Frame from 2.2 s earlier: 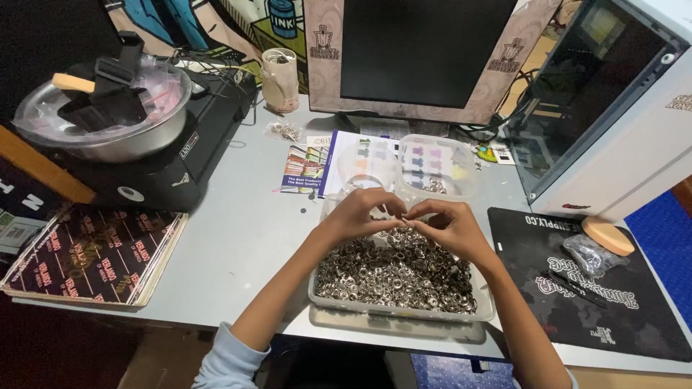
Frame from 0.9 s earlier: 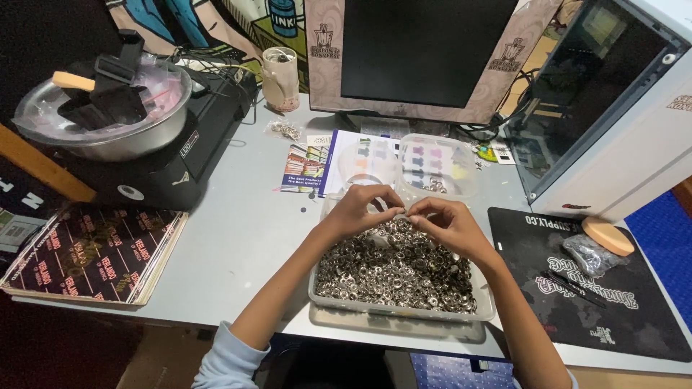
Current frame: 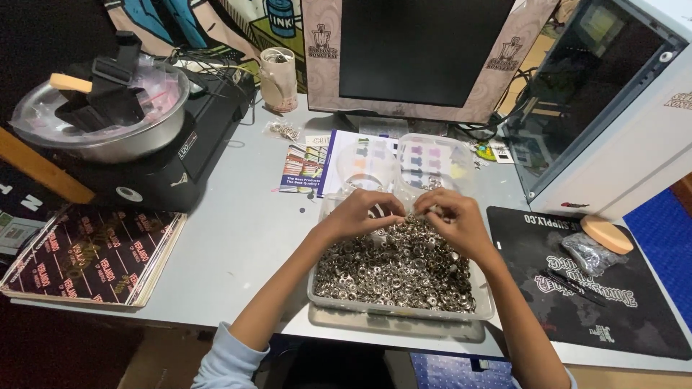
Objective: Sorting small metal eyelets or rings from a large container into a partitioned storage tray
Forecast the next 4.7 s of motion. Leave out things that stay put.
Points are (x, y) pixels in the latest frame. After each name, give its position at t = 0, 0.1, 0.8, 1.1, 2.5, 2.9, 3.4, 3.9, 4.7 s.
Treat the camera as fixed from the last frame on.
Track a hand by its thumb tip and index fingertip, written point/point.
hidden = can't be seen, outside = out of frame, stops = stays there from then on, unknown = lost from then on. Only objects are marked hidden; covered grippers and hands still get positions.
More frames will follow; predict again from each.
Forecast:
small silver metal eyelet: (412, 213) (431, 196) hidden hidden hidden hidden hidden hidden hidden
left hand: (401, 222)/(402, 215) (400, 227)/(402, 221) (377, 251)/(385, 249) (387, 248)/(392, 245) (372, 182)/(378, 178) (384, 198)/(387, 200) (396, 219)/(399, 217) (397, 222)/(406, 215) (403, 223)/(405, 215)
right hand: (423, 215)/(416, 213) (436, 201)/(426, 195) (429, 246)/(423, 233) (425, 247)/(417, 234) (419, 264)/(414, 258) (417, 264)/(413, 257) (400, 242)/(400, 233) (393, 238)/(386, 236) (403, 254)/(388, 244)

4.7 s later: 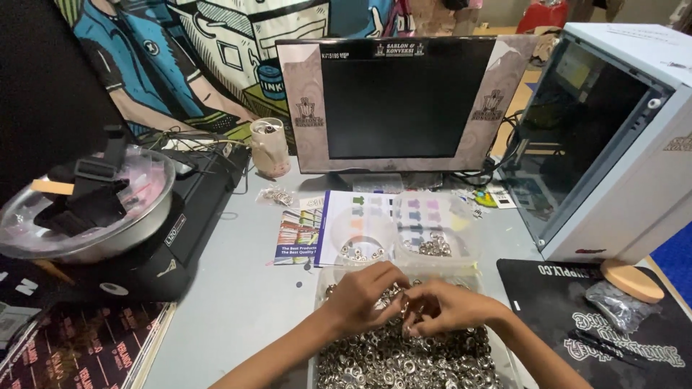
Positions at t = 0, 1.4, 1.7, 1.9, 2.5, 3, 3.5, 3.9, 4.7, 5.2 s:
small silver metal eyelet: hidden (405, 296) (407, 292) (406, 287) (406, 273) (405, 282) (372, 250) hidden hidden hidden
left hand: (405, 297)/(406, 288) (403, 301)/(405, 287) (405, 302)/(402, 286) (404, 298)/(399, 286) (404, 296)/(405, 284) (403, 287)/(401, 281) (372, 247)/(366, 244) (398, 278)/(398, 266) (386, 327)/(395, 314) (381, 330)/(387, 323)
right hand: (410, 334)/(391, 321) (406, 302)/(404, 301) (406, 295)/(400, 291) (406, 292)/(402, 286) (411, 279)/(405, 267) (410, 287)/(403, 276) (409, 319)/(394, 312) (403, 307)/(395, 303) (433, 255)/(430, 239) (403, 314)/(413, 308)

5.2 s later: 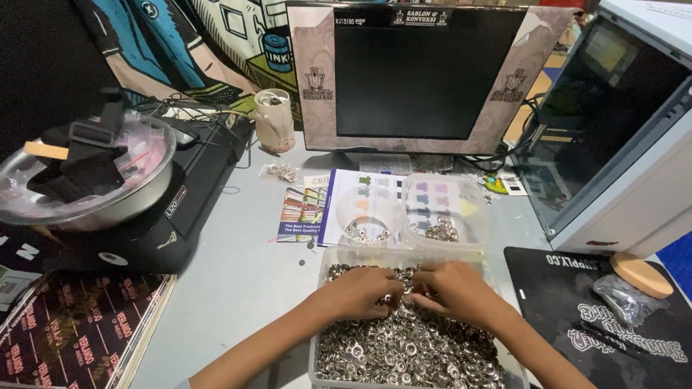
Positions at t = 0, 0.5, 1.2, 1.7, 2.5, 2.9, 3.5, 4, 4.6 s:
small silver metal eyelet: hidden hidden hidden hidden hidden (415, 270) (450, 233) hidden hidden
small silver metal eyelet: hidden hidden hidden hidden hidden hidden hidden (408, 267) (435, 236)
left hand: (386, 312)/(392, 306) (389, 304)/(396, 300) (388, 299)/(399, 284) (397, 336)/(394, 316) (398, 315)/(396, 306) (400, 307)/(398, 302) (405, 292)/(408, 286) (399, 268)/(404, 263) (407, 271)/(409, 265)
right hand: (409, 298)/(419, 292) (412, 308)/(405, 302) (403, 301)/(403, 288) (417, 316)/(409, 315) (410, 311)/(413, 315) (414, 279)/(411, 275) (450, 240)/(442, 234) (415, 270)/(408, 262) (444, 245)/(435, 238)

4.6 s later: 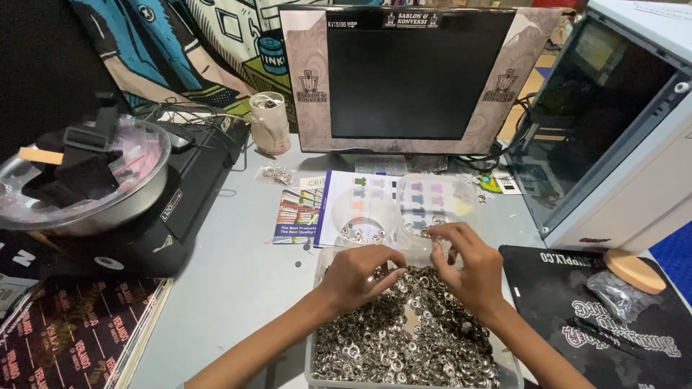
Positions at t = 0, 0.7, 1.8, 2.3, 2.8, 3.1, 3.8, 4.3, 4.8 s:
small silver metal eyelet: hidden hidden (401, 275) (404, 269) (404, 266) (418, 261) hidden hidden hidden
left hand: (402, 271)/(404, 265) (387, 258)/(396, 251) (399, 275)/(404, 264) (401, 277)/(405, 265) (400, 277)/(405, 263) (399, 279)/(404, 261) (391, 300)/(398, 287) (397, 288)/(401, 275) (400, 281)/(403, 269)
right hand: (438, 244)/(429, 238) (399, 380)/(373, 379) (402, 288)/(398, 284) (407, 276)/(403, 269) (408, 273)/(406, 265) (425, 267)/(413, 257) (415, 295)/(401, 283) (408, 288)/(397, 277) (408, 274)/(403, 266)

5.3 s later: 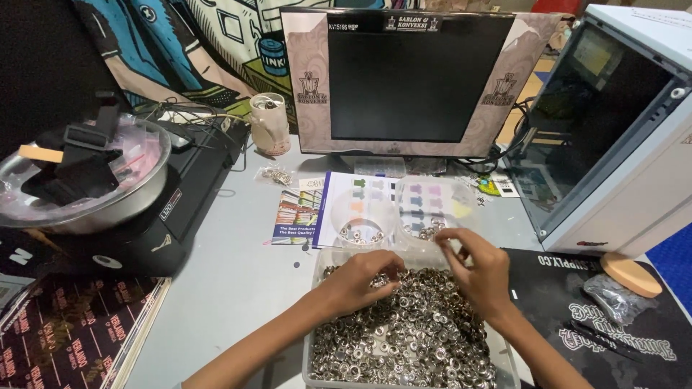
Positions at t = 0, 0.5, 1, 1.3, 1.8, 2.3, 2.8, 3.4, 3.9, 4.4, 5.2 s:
small silver metal eyelet: hidden hidden hidden hidden hidden (401, 272) (404, 272) (401, 280) (403, 270) (428, 243) hidden
left hand: (394, 288)/(401, 272) (391, 297)/(403, 289) (377, 348)/(350, 337) (407, 381)/(396, 319) (378, 290)/(380, 278) (391, 277)/(393, 268) (396, 280)/(397, 269) (392, 283)/(393, 277) (393, 286)/(392, 279) (392, 288)/(393, 281) (388, 284)/(395, 275)
right hand: (443, 244)/(436, 237) (427, 291)/(414, 272) (429, 339)/(446, 333) (405, 342)/(396, 329) (409, 293)/(401, 281) (409, 270)/(400, 274) (411, 272)/(397, 277) (403, 281)/(393, 277) (410, 269)/(404, 265) (436, 252)/(424, 245) (428, 279)/(420, 268)

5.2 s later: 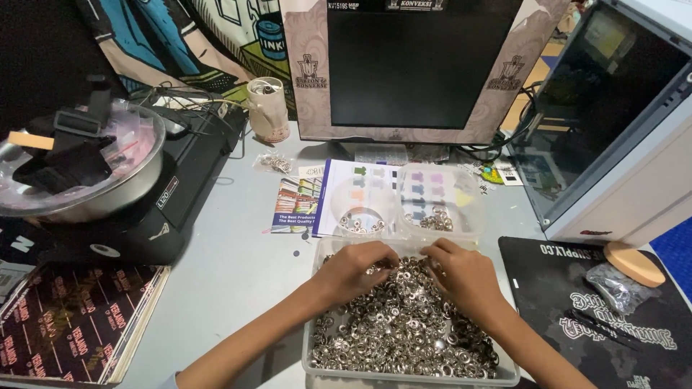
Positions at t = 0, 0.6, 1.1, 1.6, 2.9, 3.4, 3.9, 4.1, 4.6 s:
small silver metal eyelet: hidden hidden hidden hidden hidden hidden (407, 279) (421, 257) hidden
left hand: (389, 274)/(396, 266) (390, 275)/(396, 267) (387, 275)/(396, 266) (387, 273)/(397, 267) (387, 296)/(391, 278) (387, 291)/(390, 280) (392, 284)/(395, 277) (388, 291)/(395, 284) (390, 293)/(393, 286)
right hand: (429, 269)/(422, 257) (434, 278)/(425, 272) (426, 256)/(423, 251) (432, 244)/(425, 237) (442, 238)/(434, 227) (413, 289)/(410, 284) (411, 281)/(406, 278) (425, 260)/(415, 253) (423, 261)/(412, 253)

